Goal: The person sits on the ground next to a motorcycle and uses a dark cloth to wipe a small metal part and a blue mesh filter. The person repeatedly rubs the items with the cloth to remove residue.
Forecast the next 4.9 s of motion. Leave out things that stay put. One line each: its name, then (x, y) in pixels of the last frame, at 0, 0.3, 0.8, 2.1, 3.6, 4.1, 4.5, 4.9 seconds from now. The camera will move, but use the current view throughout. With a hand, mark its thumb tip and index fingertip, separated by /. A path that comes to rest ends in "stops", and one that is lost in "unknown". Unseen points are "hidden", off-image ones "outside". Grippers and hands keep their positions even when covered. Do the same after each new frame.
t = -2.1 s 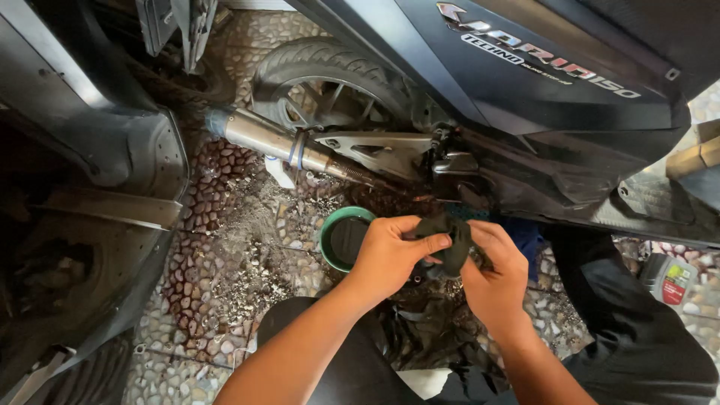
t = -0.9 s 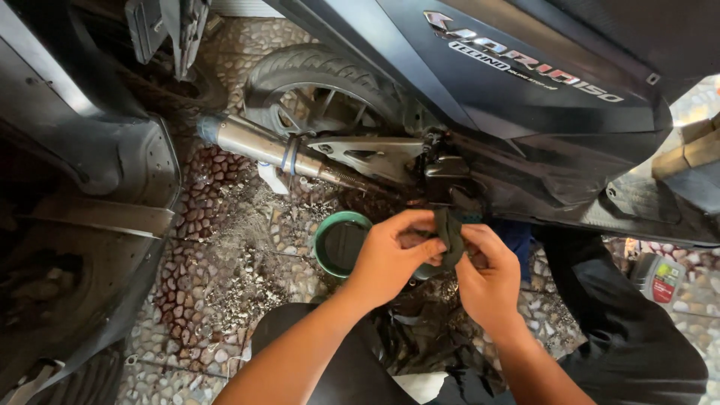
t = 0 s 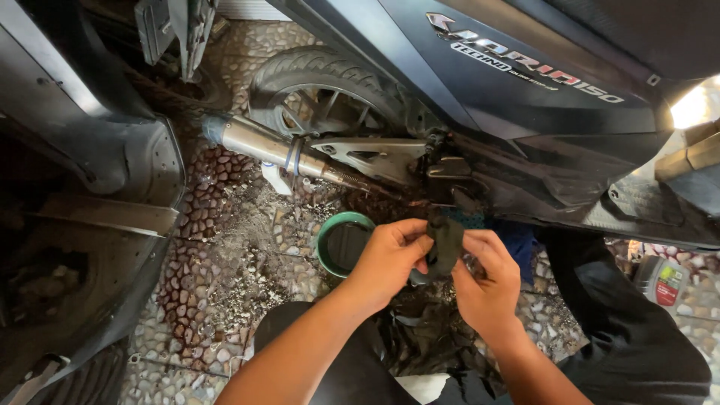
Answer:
dark green cloth: (443, 244) (448, 243) (447, 241) (461, 240) (452, 201) (474, 187) (481, 195) (505, 195)
left hand: (434, 238)/(444, 236) (435, 234)/(443, 233) (438, 239)/(444, 231) (462, 231)/(458, 224) (435, 189)/(431, 176) (473, 203)/(478, 179) (487, 216)/(484, 188) (478, 209)/(469, 189)
right hand: (455, 256)/(455, 236) (454, 244)/(450, 228) (455, 246)/(455, 229) (472, 221)/(462, 214) (479, 196)/(458, 199) (488, 200)/(465, 203) (480, 213)/(463, 213) (531, 182)/(495, 179)

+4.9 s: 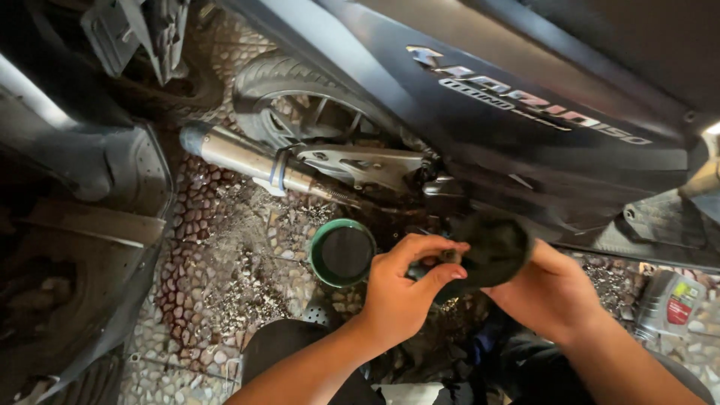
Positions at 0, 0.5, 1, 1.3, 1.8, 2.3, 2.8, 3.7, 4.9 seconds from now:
dark green cloth: (492, 249) (453, 247) (464, 251) (504, 226) (460, 271) (468, 261) (459, 269) (460, 269) (475, 267)
small metal plug: (450, 256) (445, 251) (440, 246) (437, 243) (442, 251) (448, 258) hidden hidden (484, 241)
left hand: (460, 268)/(450, 245) (443, 256)/(436, 231) (442, 258)/(439, 247) (426, 246)/(431, 232) (442, 270)/(442, 255) (439, 264)/(438, 251) (442, 264)/(444, 245) (442, 274)/(449, 257) (456, 297)/(461, 272)
right hand: (522, 236)/(481, 229) (467, 266)/(454, 250) (479, 263)/(479, 253) (536, 211)/(499, 187) (470, 260)/(455, 240) (471, 253)/(456, 250) (466, 257)/(446, 250) (459, 271)/(445, 270) (491, 258)/(480, 235)

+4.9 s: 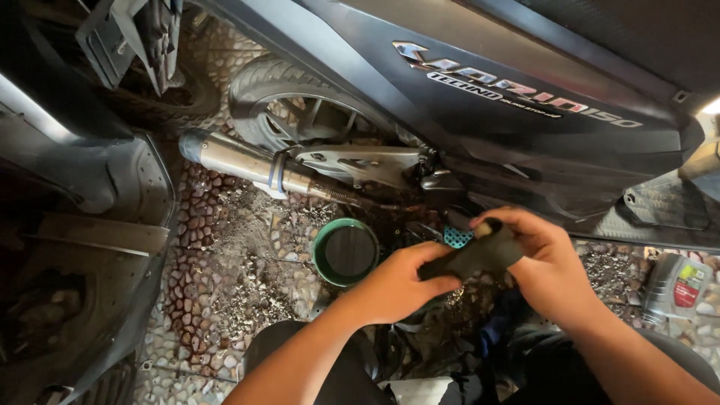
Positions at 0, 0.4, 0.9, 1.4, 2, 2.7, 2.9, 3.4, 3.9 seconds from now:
dark green cloth: (475, 255) (479, 231) (463, 243) (420, 248) (421, 237) (440, 237) (438, 248) (433, 254) (434, 254)
small metal plug: (483, 230) (497, 211) (482, 226) hidden hidden (457, 238) (452, 245) (447, 257) (449, 250)
left hand: (457, 286)/(461, 262) (438, 253)/(435, 209) (424, 238)/(433, 218) (397, 219)/(398, 203) (405, 225)/(401, 213) (421, 256)/(422, 210) (434, 256)/(431, 223) (436, 260)/(439, 243) (426, 250)/(435, 232)
right hand: (490, 247)/(478, 223) (501, 224)/(492, 209) (484, 241)/(485, 219) (453, 314)/(437, 283) (460, 252)/(461, 241) (464, 248)/(476, 221) (459, 259)/(462, 241) (452, 270)/(458, 253) (457, 263)/(463, 244)

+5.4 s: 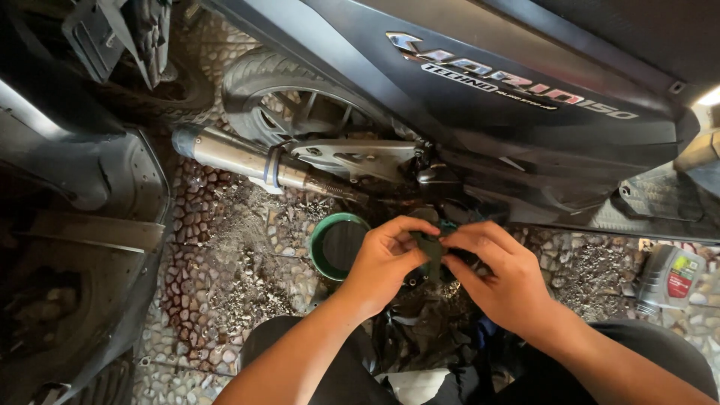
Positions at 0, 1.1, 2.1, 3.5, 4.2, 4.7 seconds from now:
dark green cloth: (430, 251) (434, 252) (431, 240) (414, 232) (432, 247) (403, 261)
small metal plug: hidden hidden (461, 226) (450, 295) (449, 333) (447, 366)
left hand: (433, 253)/(436, 232) (433, 262)/(434, 231) (420, 238)/(419, 220) (423, 259)/(397, 201) (419, 243)/(422, 218) (425, 246)/(425, 229)
right hand: (450, 261)/(449, 241) (454, 259)/(452, 237) (468, 238)/(462, 219) (456, 298)/(448, 296) (539, 287)/(505, 300) (461, 376)/(444, 371)

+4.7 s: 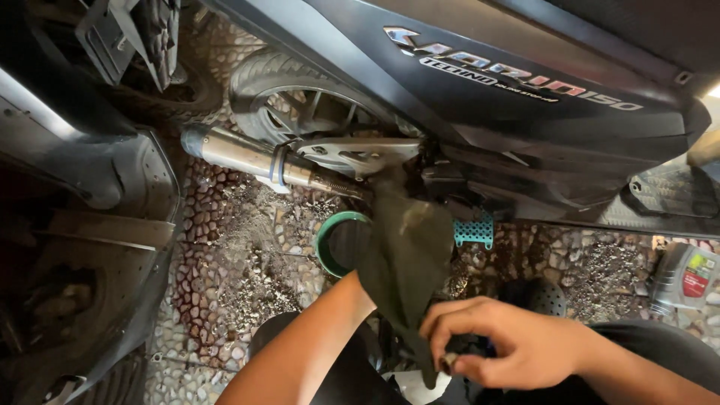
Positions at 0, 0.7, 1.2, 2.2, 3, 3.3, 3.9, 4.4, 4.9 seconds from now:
dark green cloth: (406, 259) (405, 267) (406, 270) (404, 261) (435, 224) (437, 229) (434, 233) (432, 228) (423, 229)
small metal plug: (448, 362) (462, 239) (459, 240) (465, 243) (455, 246) (456, 247) (454, 244) (452, 241) (454, 247)
left hand: (428, 243)/(428, 226) (410, 295)/(409, 275) (412, 310)/(411, 286) (438, 261)/(446, 248) (432, 248)/(440, 231) (433, 255)/(441, 230) (432, 252)/(441, 245) (436, 252)/(435, 233) (438, 257)/(438, 231)
right hand: (461, 372)/(444, 367) (462, 255)/(465, 227) (461, 253)/(463, 229) (463, 257)/(475, 231) (456, 259)/(474, 236) (459, 262)/(475, 239) (450, 267)/(464, 249) (460, 257)/(476, 230) (457, 262)/(446, 229)

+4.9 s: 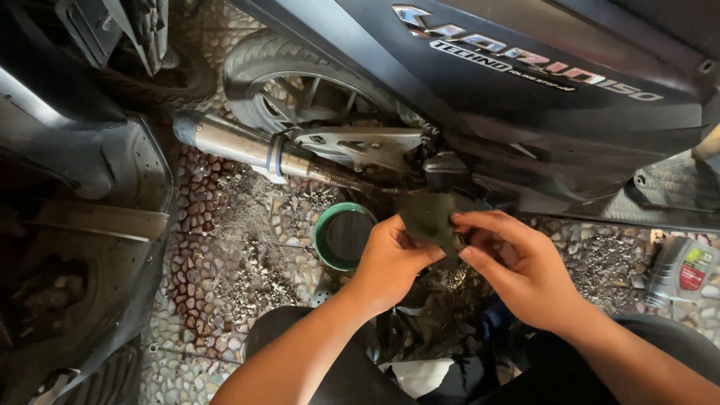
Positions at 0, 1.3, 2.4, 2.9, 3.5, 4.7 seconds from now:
dark green cloth: (430, 220) (424, 214) (443, 226) (443, 234) (437, 229) (452, 227)
left hand: (445, 249)/(446, 222) (443, 249)/(444, 228) (445, 249)/(448, 236) (446, 251)/(456, 239) (444, 253)/(454, 237) (442, 252)/(433, 198)
right hand: (465, 254)/(455, 221) (481, 233)/(461, 220) (466, 252)/(468, 234) (465, 255)/(463, 239) (469, 253)/(460, 238) (470, 245)/(461, 235)

